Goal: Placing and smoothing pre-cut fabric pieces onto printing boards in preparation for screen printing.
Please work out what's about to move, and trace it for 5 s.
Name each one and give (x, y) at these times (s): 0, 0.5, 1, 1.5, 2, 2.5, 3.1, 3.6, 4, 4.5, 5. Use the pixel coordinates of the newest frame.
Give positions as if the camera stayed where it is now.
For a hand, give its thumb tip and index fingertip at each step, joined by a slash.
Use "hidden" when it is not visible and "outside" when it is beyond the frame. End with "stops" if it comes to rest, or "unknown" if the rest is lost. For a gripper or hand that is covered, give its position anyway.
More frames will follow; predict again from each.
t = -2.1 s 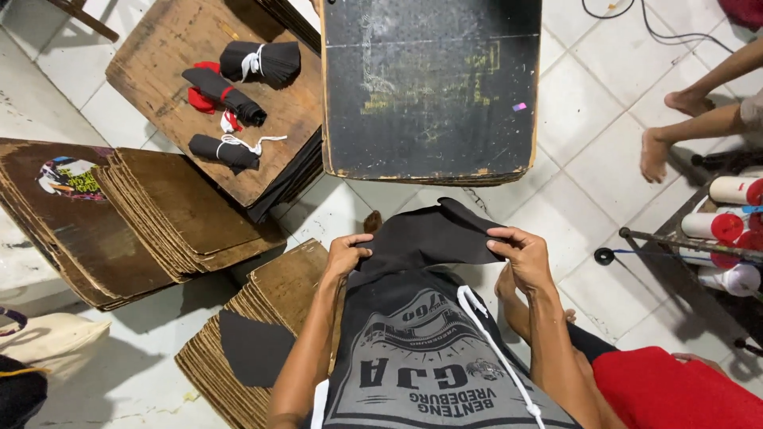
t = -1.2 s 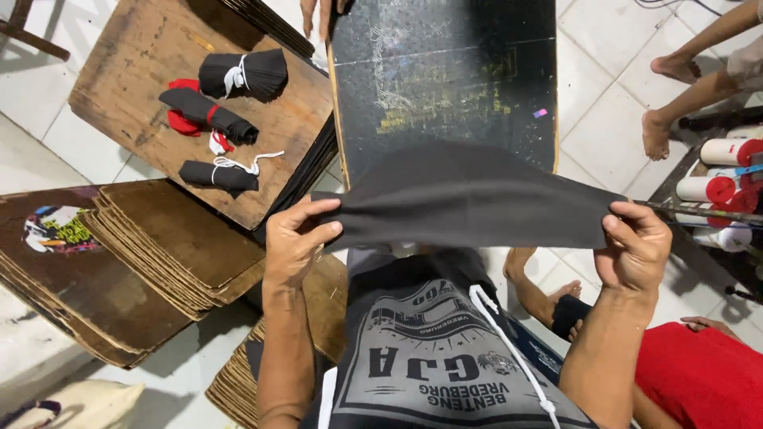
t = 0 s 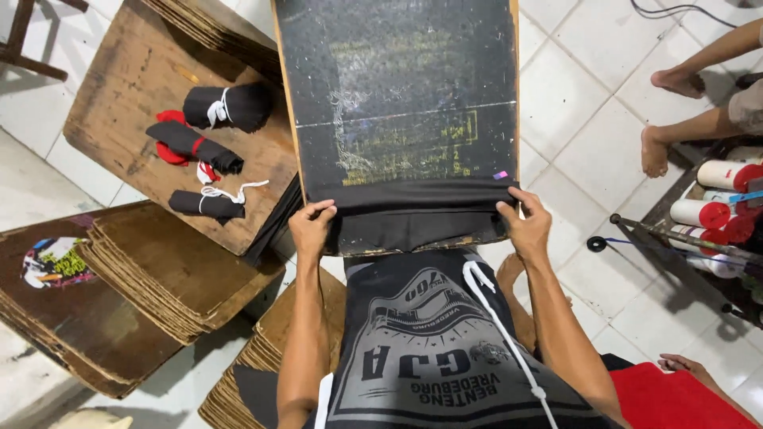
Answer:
dark gray fabric piece: (417, 212) outside outside (392, 17) (397, 50) (396, 58) (394, 59) (394, 57) (394, 55) stops
left hand: (336, 209)/(331, 200) outside (306, 29)/(300, 13) (307, 70)/(307, 67) (309, 112)/(310, 102) (305, 122)/(308, 110) (302, 126)/(308, 109) (293, 113)/(295, 96) (291, 57)/(286, 53) stops
right hand: (497, 205)/(510, 188) outside (494, 18)/outside (495, 50)/(498, 43) (500, 87)/(500, 81) (501, 97)/(500, 90) (502, 101)/(500, 94) (512, 86)/(511, 78) (514, 31)/(522, 34) (521, 31)/(535, 28) (532, 29)/(531, 23)

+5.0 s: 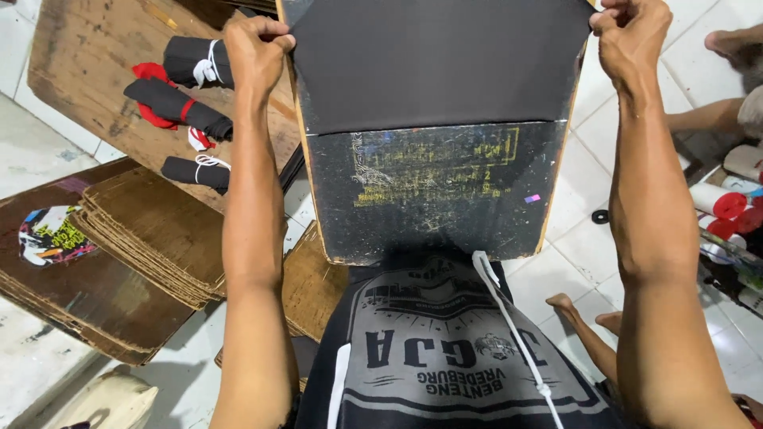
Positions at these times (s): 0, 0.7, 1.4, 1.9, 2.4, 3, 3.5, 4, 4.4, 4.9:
left hand: (292, 32)/(290, 28) (354, 94)/(343, 69) (382, 106)/(341, 78) (456, 105)/(413, 43) (390, 93)/(323, 71) (386, 38)/outside (413, 55)/(374, 11) (364, 54)/(304, 26) (312, 240)/(283, 246) (327, 336)/(324, 339)
right hand: (602, 16)/(603, 9) (507, 96)/(518, 60) (415, 139)/(424, 93) (459, 124)/(469, 72) (457, 95)/(478, 39) (505, 37)/outside (450, 72)/(467, 19) (453, 81)/(469, 29) (445, 113)/(457, 68) (350, 303)/(327, 294)

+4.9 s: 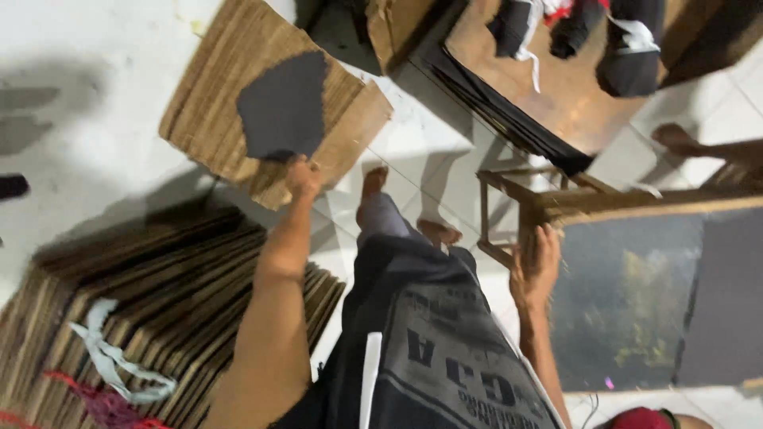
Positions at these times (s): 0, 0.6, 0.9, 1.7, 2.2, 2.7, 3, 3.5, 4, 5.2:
dark gray fabric piece: (284, 107) (280, 107) (278, 102) (284, 104) (289, 105) (290, 107) (289, 105) (514, 77) (731, 308) (664, 329)
left hand: (319, 167)/(309, 161) (323, 142)/(313, 143) (327, 127)/(320, 130) (308, 150)/(305, 147) (294, 149)/(292, 149) (287, 156)/(287, 151) (275, 133)/(276, 130) (494, 105)/(485, 92) (682, 274)/(689, 251) (710, 243)/(712, 238)
right hand: (514, 250)/(537, 230) (448, 218)/(459, 204) (444, 215)/(454, 204) (452, 223)/(461, 213) (449, 220)/(457, 210) (451, 220)/(461, 210) (452, 216)/(461, 207) (455, 141)/(491, 126) (692, 306)/(707, 305) (635, 370)/(632, 373)

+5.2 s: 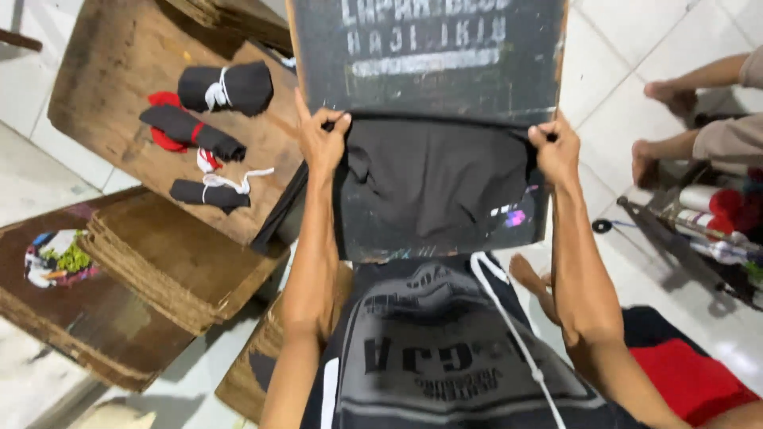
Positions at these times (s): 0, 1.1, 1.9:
dark gray fabric piece: (439, 173) hidden (427, 60)
left hand: (347, 125)/(342, 122) outside (327, 77)/(327, 74)
right hand: (531, 136)/(537, 136) outside (531, 57)/(535, 54)

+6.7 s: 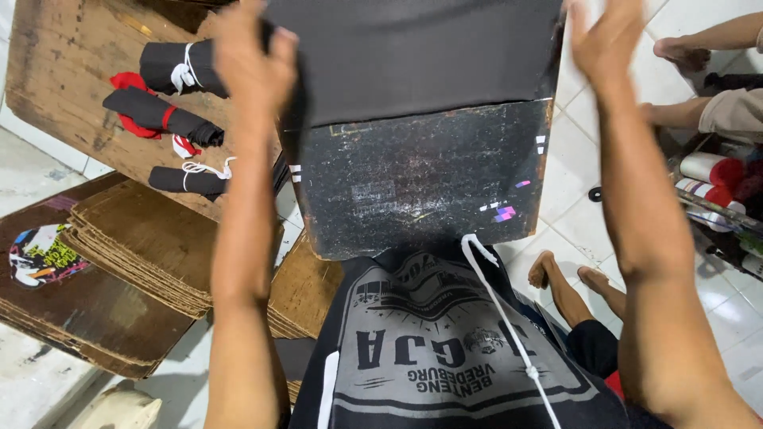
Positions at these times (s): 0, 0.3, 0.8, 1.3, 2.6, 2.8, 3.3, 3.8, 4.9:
dark gray fabric piece: (293, 357) (293, 357) (293, 357) (293, 357) (293, 357) (293, 357) (293, 357) (293, 357) (268, 383)
left hand: (295, 40)/(270, 11) (436, 154)/(421, 95) (395, 143)/(342, 109) (442, 68)/(409, 22) (359, 46)/(307, 15) (374, 61)/(321, 29) (367, 71)/(310, 42) (310, 211)/(279, 206) (322, 353)/(319, 349)
right hand: (553, 15)/outside (456, 131)/(462, 83) (406, 141)/(417, 85) (419, 117)/(418, 72) unknown

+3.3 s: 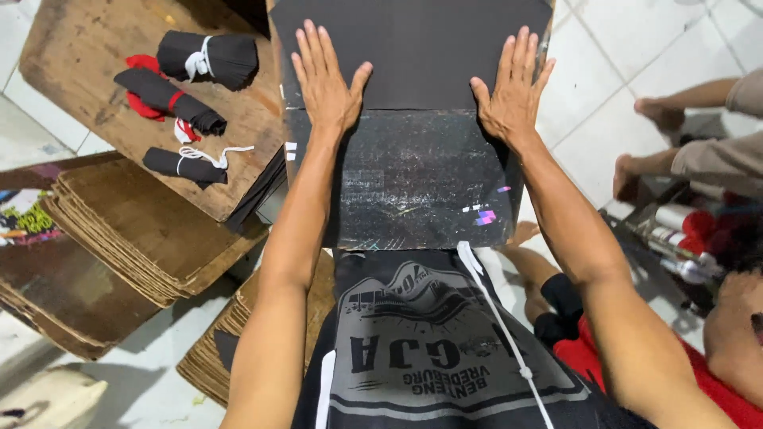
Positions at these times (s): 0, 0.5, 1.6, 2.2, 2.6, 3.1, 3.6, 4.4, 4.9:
dark gray fabric piece: (227, 348) (227, 348) (239, 370) outside outside (353, 409) (324, 400) (403, 220) (404, 191)
left hand: (369, 64)/(320, 30) (298, 194)/(269, 187) (289, 362)/(287, 358) (169, 409)/(160, 403) (237, 398)/(229, 395) (331, 321)/(351, 327) (376, 221)/(391, 221) (397, 109)/(399, 102) (277, 61)/(280, 48)
right hand: (475, 76)/(512, 34) (451, 163)/(472, 131) (328, 337)/(321, 328) (209, 407)/(191, 384) (270, 329)/(268, 323) (357, 289)/(351, 284) (396, 222)/(405, 213) (453, 145)/(458, 141) (477, 189)/(477, 186)

